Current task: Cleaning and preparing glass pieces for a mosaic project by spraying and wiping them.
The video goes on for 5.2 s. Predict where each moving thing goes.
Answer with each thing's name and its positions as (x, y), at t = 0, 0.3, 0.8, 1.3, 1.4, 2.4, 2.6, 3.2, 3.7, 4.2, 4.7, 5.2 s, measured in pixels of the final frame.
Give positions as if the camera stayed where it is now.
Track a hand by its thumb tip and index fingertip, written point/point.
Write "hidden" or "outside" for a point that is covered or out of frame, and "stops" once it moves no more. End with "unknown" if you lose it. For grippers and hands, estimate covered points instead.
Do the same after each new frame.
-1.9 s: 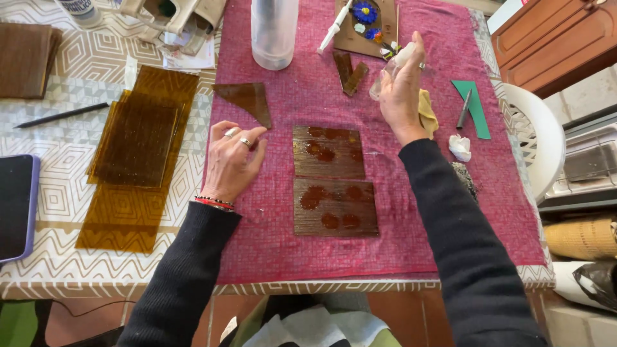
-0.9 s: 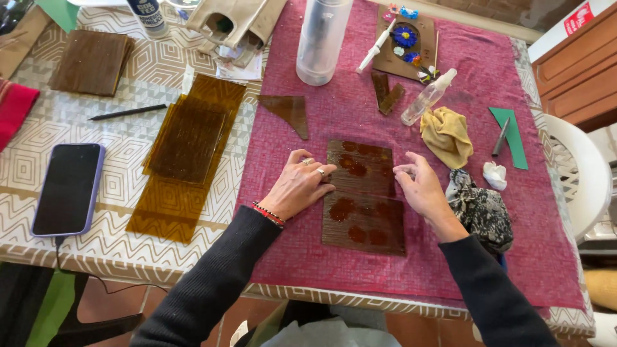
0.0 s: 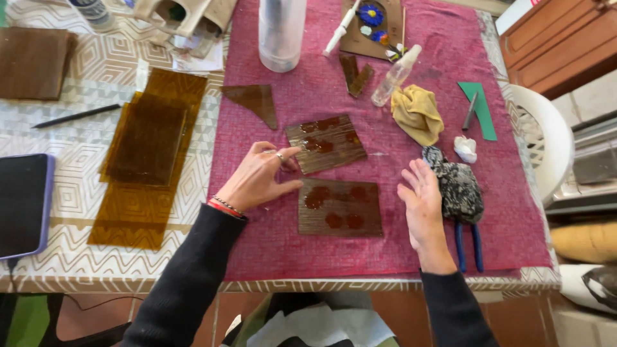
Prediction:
textured amber glass rectangle: (339, 207) (342, 207) (346, 207) (353, 213) (357, 212) (347, 216) (366, 205) stops
white cotton wad: (466, 148) (466, 148) (467, 148) (475, 145) (433, 162) (391, 198) (403, 176) (371, 187) (368, 182) (357, 185) (351, 193) (325, 212)
left hand: (299, 185)/(299, 147) (299, 243)/(308, 173) (309, 238)/(310, 169) (329, 259)/(311, 185) (337, 258)/(313, 191) (317, 265)/(302, 206) (351, 257)/(326, 191) (341, 271)/(316, 207) (338, 271)/(311, 205) (338, 270)/(313, 218) stops
right hand: (402, 189)/(418, 161) (419, 222)/(425, 199) (458, 154)/(468, 145) (475, 145)/(483, 131) (433, 163)/(434, 149) (392, 195)/(386, 191) (403, 174)/(400, 172) (377, 194)/(371, 184) (378, 187)/(369, 178) (366, 192)/(356, 185) (364, 199)/(351, 190) (335, 227)/(324, 213)

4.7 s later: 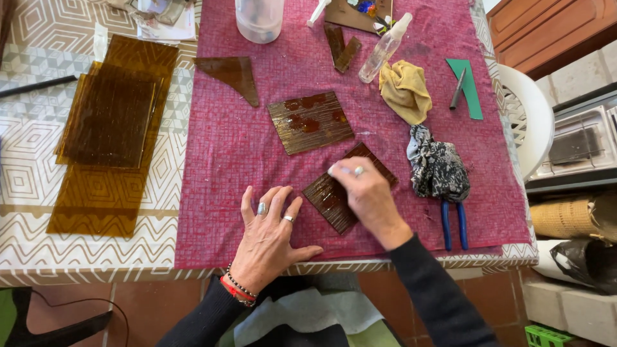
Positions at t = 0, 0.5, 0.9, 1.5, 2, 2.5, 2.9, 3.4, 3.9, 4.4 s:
white cotton wad: (334, 171) (307, 191) (323, 178) (322, 197) (346, 191) stops
right hand: (347, 177)/(333, 168) (317, 207)/(305, 193) (334, 190)/(322, 175) (332, 211)/(321, 197) (353, 201)/(345, 190) (354, 207)/(345, 194) (354, 202)/(346, 188) (353, 203)/(344, 189) (353, 204)/(342, 192) (355, 203)/(344, 195)

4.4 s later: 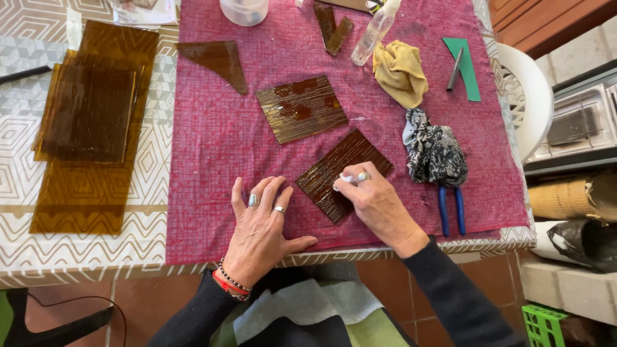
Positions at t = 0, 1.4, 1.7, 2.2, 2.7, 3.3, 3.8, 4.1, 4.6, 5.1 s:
white cotton wad: (342, 180) (352, 193) (356, 195) (389, 166) (361, 166) (321, 173) (343, 142) (302, 178) (304, 178) (346, 161)
left hand: (314, 241)/(286, 187) (315, 238)/(288, 184) (315, 238)/(288, 184) (313, 238)/(289, 187) (314, 240)/(290, 186) (314, 240)/(288, 187) (313, 242)/(282, 182) (313, 243)/(281, 180) (314, 245)/(269, 173) (313, 245)/(269, 174)
right hand: (351, 191)/(338, 183) (357, 203)/(350, 192) (361, 206)/(354, 195) (396, 173)/(389, 163) (367, 173)/(360, 167) (329, 184)/(320, 172) (351, 149)/(342, 141) (317, 183)/(307, 170) (315, 192)/(303, 177) (355, 169)/(343, 159)

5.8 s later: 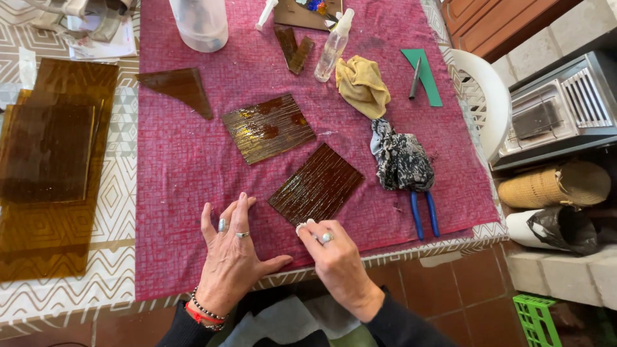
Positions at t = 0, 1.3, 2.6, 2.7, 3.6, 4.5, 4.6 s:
textured amber glass rectangle: (315, 190) (315, 190) (315, 190) (315, 190) (322, 191) (251, 210) (235, 208)
white cotton wad: (304, 227) (296, 201) (276, 192) (305, 174) (377, 174) stops
left hand: (291, 260)/(240, 194) (291, 259)/(244, 194) (292, 263)/(242, 196) (292, 261)/(242, 195) (335, 233)/(295, 181) (267, 253)/(224, 200) (252, 250)/(200, 201)
right hand: (314, 232)/(304, 220) (304, 210)/(292, 202) (285, 203)/(274, 195) (315, 176)/(307, 169) (381, 177)/(381, 171) stops

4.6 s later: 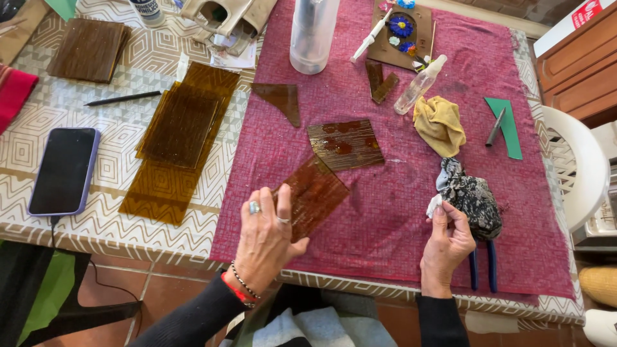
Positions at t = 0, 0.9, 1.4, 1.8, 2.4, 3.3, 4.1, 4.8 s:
textured amber glass rectangle: (303, 200) (258, 168) stops
textured amber glass rectangle: (346, 145) (342, 145) (342, 146) (369, 198) (367, 217) stops
white cotton wad: (435, 205) (428, 203) (424, 202) (425, 200) (359, 226) (386, 219) (363, 193) (329, 210)
left hand: (307, 240)/(282, 184) (343, 172)/(328, 122) (335, 177)/(334, 117) (368, 234)/(352, 164) (338, 265)/(317, 199) (338, 262)/(320, 199) (337, 265)/(317, 199) (334, 268)/(315, 201)
right hand: (439, 208)/(442, 201) (434, 206)/(436, 200) (429, 203)/(431, 199) (432, 204)/(435, 199) (365, 238)/(356, 225) (386, 229)/(382, 218) (368, 200)/(364, 191) (339, 215)/(334, 203)

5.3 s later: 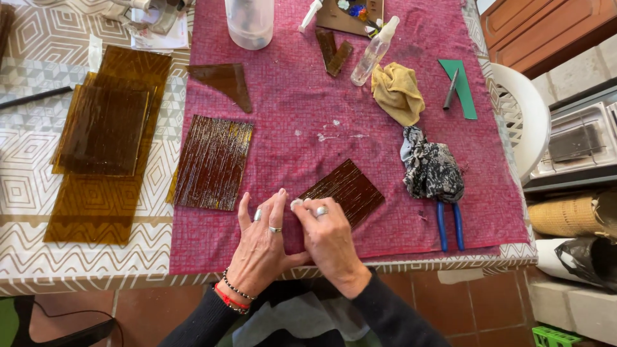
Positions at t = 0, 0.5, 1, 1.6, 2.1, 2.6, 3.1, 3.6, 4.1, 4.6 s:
textured amber glass rectangle: (339, 200) (339, 200) (339, 200) (339, 200) (339, 200) (339, 204) (345, 189) (331, 186) (323, 185) (323, 184)
white cotton wad: (296, 203) (328, 189) (365, 186) (335, 224) (352, 162) (392, 202) (413, 201) (406, 201) (333, 144) (357, 177)
left hand: (312, 256)/(281, 191) (313, 257)/(281, 190) (314, 257)/(281, 190) (311, 255)/(286, 190) (314, 252)/(289, 193) (325, 243)/(296, 184) (319, 188)/(295, 147) (320, 240)/(348, 222) (327, 225)/(332, 199) (330, 227)/(330, 193)
right hand: (309, 209)/(299, 198) (331, 195)/(326, 187) (366, 193)/(363, 184) (342, 230)/(335, 218) (354, 169)/(349, 162) (408, 203)/(402, 193) (428, 205)/(422, 193) (417, 204)/(415, 194) (338, 151)/(334, 142) (364, 184)/(356, 174)

